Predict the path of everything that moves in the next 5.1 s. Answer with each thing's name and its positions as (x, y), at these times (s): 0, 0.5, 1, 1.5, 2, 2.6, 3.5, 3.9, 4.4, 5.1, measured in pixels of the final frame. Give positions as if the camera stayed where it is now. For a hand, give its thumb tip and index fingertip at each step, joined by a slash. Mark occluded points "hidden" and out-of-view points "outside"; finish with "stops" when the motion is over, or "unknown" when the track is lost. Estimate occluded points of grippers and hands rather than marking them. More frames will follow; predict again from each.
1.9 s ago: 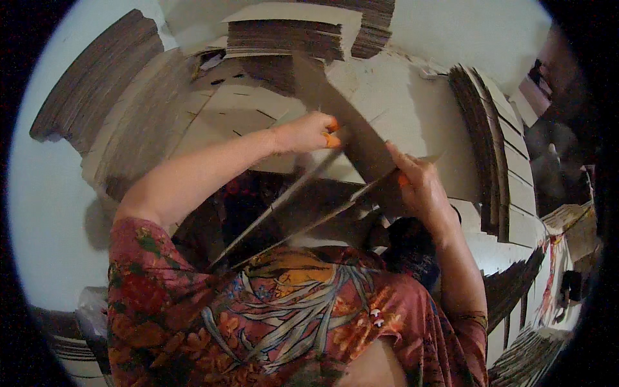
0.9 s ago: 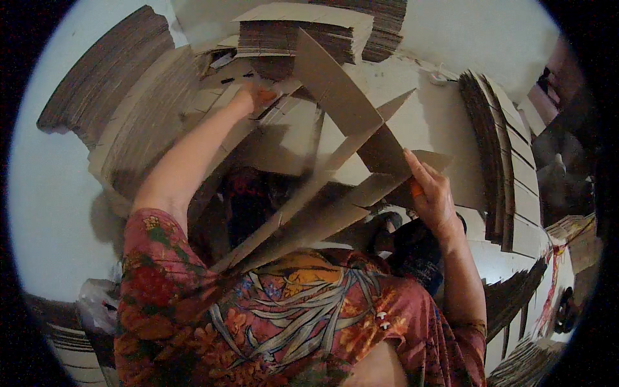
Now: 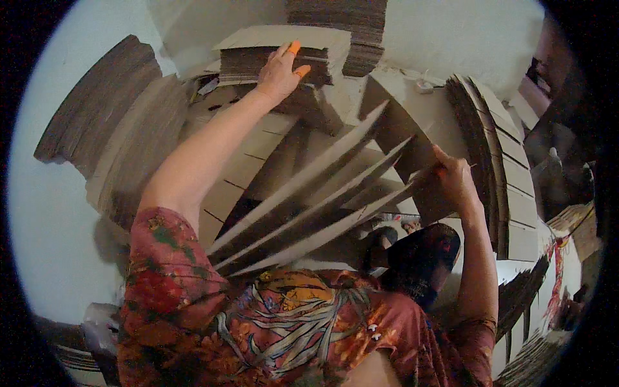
cardboard divider grid: (363, 179) (387, 169) (366, 188) (359, 184) (371, 183) (396, 182) (403, 192) (400, 182) (406, 173) (397, 159)
long slotted cardboard strip: (324, 203) (356, 184) (357, 192) (357, 192) (357, 192) hidden hidden hidden hidden hidden
long slotted cardboard strip: (305, 179) (351, 161) (361, 159) (336, 163) (335, 165) hidden hidden hidden hidden hidden
short slotted cardboard sheet: (280, 37) (286, 33) (453, 102) (445, 136) (436, 157) (428, 158) (437, 171) (432, 168) (425, 160) (417, 143)
left hand: (307, 66)/(297, 46) (313, 35)/(315, 30) (349, 162)/(347, 147) (296, 168)/(300, 161) (316, 153)/(317, 139) (407, 204)/(404, 193) (387, 169)/(383, 164) (376, 144)/(368, 137) (374, 129)/(366, 126) (290, 46)/(289, 49)
right hand: (445, 173)/(434, 151) (449, 137)/(449, 118) (486, 164)/(486, 152) (479, 189)/(479, 178) (460, 208)/(459, 201) (447, 215)/(450, 206) (459, 228)/(459, 193) (456, 230)/(458, 198) (453, 216)/(451, 180) (444, 197)/(462, 181)

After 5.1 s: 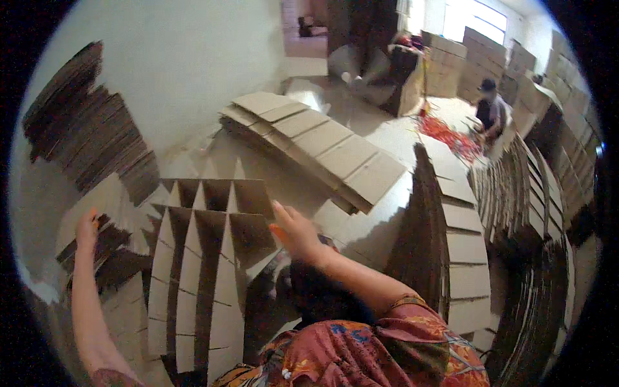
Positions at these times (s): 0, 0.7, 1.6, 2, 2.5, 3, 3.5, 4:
cardboard divider grid: (203, 256) (185, 313) (185, 313) (185, 313) (185, 313) (185, 313) (196, 292) (211, 273)
short slotted cardboard sheet: (213, 221) (225, 223) hidden hidden hidden hidden hidden hidden
short slotted cardboard sheet: (92, 208) (97, 209) (211, 202) (197, 222) (193, 224) (199, 233) (208, 237) (206, 242)
left hand: (93, 215)/(96, 216) (99, 235)/(95, 223) (192, 381)/(178, 374) (192, 379)/(181, 372) (190, 379)/(179, 372) (189, 377)/(179, 372) (183, 379)/(173, 371) (204, 289)/(197, 284)
right hand: (276, 229)/(275, 204) (294, 253)/(295, 240) (298, 223)/(293, 208) (268, 240)/(264, 230) (263, 234)/(257, 225) (259, 243)/(257, 236) (266, 249)/(260, 221) (273, 254)/(244, 234)

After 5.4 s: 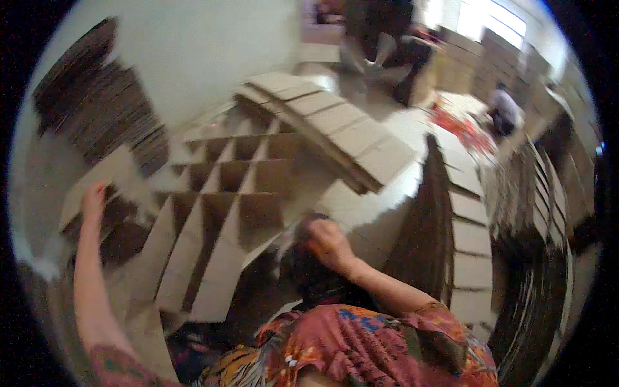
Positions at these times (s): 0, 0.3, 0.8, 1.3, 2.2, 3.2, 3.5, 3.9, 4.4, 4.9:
cardboard divider grid: (218, 208) (218, 208) (218, 208) (218, 208) (218, 208) (218, 208) (218, 208) (222, 214) (225, 212) (232, 213)
short slotted cardboard sheet: (97, 184) (101, 171) (174, 218) (244, 177) (197, 207) (182, 230) (186, 227) (199, 227) (204, 230) (212, 222)
left hand: (103, 187)/(104, 184) (94, 184)/(94, 178) (169, 286)/(166, 266) outside/(183, 381) outside (228, 386)/outside (213, 370)/(208, 376) (212, 323)/(200, 318) (238, 297)/(231, 296) (240, 292)/(232, 286)
right hand: (313, 242)/(311, 224) (313, 240)/(313, 232) (284, 253)/(277, 247) (326, 213)/(324, 194) (289, 206)/(283, 195) (255, 223)/(252, 218) (264, 226)/(262, 220) (279, 226)/(275, 221) (280, 232)/(279, 230) (290, 232)/(287, 224)

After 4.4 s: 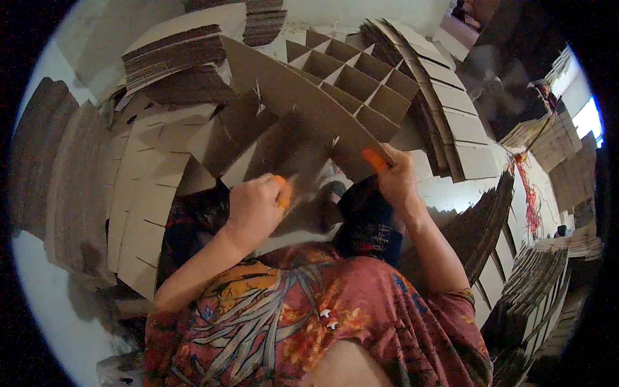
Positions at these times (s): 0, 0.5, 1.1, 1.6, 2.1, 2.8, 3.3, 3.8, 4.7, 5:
cardboard divider grid: (314, 111) (322, 115) (323, 112) (320, 110) (314, 106) (312, 93) (286, 87) (286, 87) (307, 102) (297, 115)
short slotted cardboard sheet: (305, 106) (312, 106) (317, 113) (307, 105) (299, 113) (298, 109) (274, 107) hidden hidden hidden
short slotted cardboard sheet: (189, 22) (189, 22) (189, 22) (189, 22) (189, 22) (178, 25) (167, 16) (283, 68) (252, 115) (261, 130)
left hand: (290, 192)/(282, 188) (296, 188)/(291, 178) (269, 154)/(267, 152) (275, 163)/(268, 155) (227, 96)/(211, 79) (197, 27)/(200, 24) (177, 21)/(178, 15) (237, 179)/(238, 159) (223, 181)/(224, 171) (223, 178)/(223, 170)
right hand: (369, 154)/(368, 152) (374, 161)/(374, 153) (386, 161)/(371, 126) (376, 146)/(364, 118) (361, 154)/(349, 132) (344, 150)/(340, 123) (324, 113)/(327, 88) (360, 115)/(369, 99) (330, 166)/(331, 161) (328, 175)/(327, 166)

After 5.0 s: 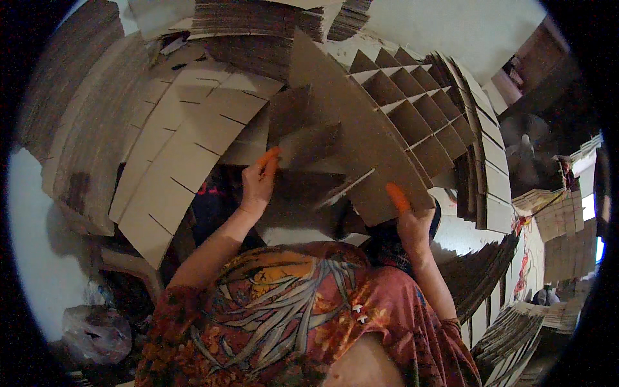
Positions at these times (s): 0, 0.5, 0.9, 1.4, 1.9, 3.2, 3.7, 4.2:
cardboard divider grid: (377, 126) (371, 135) (368, 132) (391, 138) (494, 71) (473, 139) stops
short slotted cardboard sheet: (358, 131) (334, 143) (335, 154) hidden hidden hidden hidden hidden
short slotted cardboard sheet: outside outside outside outside outside (376, 118) (366, 93) (384, 107)
long slotted cardboard strip: hidden hidden hidden (214, 149) (214, 149) (214, 149) (245, 145) (276, 163)
left hand: (274, 159)/(275, 151) (270, 161)/(268, 149) (275, 157)/(270, 139) (362, 233)/(373, 213) (329, 214)/(339, 203) (277, 132)/(274, 109) (279, 125)/(283, 117) (280, 138)/(280, 137)
right hand: (392, 191)/(392, 183) (373, 197)/(371, 194) (374, 213)/(383, 201) (384, 172)/(386, 155) (507, 154)/(517, 125) (397, 182)/(396, 177) (396, 174)/(396, 163) (404, 177)/(404, 170)

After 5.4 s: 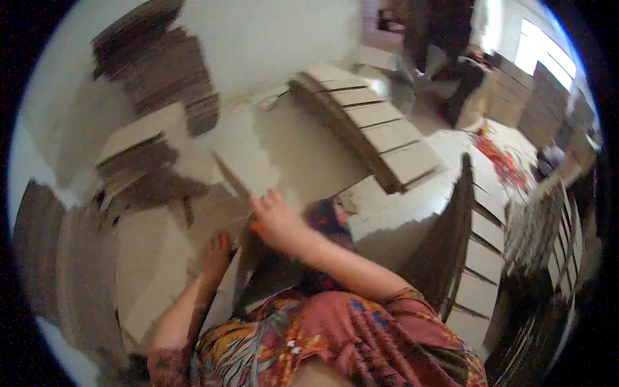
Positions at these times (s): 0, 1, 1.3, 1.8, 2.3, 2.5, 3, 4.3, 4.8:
short slotted cardboard sheet: (237, 184) (213, 169) (225, 191) (230, 193) (224, 193) (224, 198) (225, 187) (270, 160) (260, 133)
long slotted cardboard strip: (237, 271) (215, 301) (223, 283) (219, 279) (216, 276) (217, 283) (229, 279) (248, 243) (247, 238)
long slotted cardboard strip: hidden (180, 247) (204, 273) (219, 264) (225, 263) (222, 266) (228, 265) (241, 234) (235, 220)
long slotted cardboard strip: hidden hidden hidden (123, 261) (123, 261) (124, 268) (140, 255) (217, 221) (222, 208)
short slotted cardboard sheet: (140, 131) (140, 131) (140, 131) (140, 131) (140, 131) (140, 131) (140, 131) (140, 131) (155, 121)
left hand: (228, 249)/(221, 234) (186, 211)/(187, 208) (213, 214)/(213, 216) (179, 231)/(172, 224) (156, 243)/(137, 235) (156, 246)/(150, 241) (153, 232)/(149, 229) (156, 144)/(148, 129) (167, 136)/(172, 123)
right hand: (256, 221)/(257, 196) (292, 209)/(276, 193) (286, 212)/(271, 198) (285, 204)/(270, 194) (288, 215)/(269, 192) (291, 218)/(270, 196) (298, 218)/(277, 199) (312, 166)/(297, 153) (277, 137)/(278, 124)

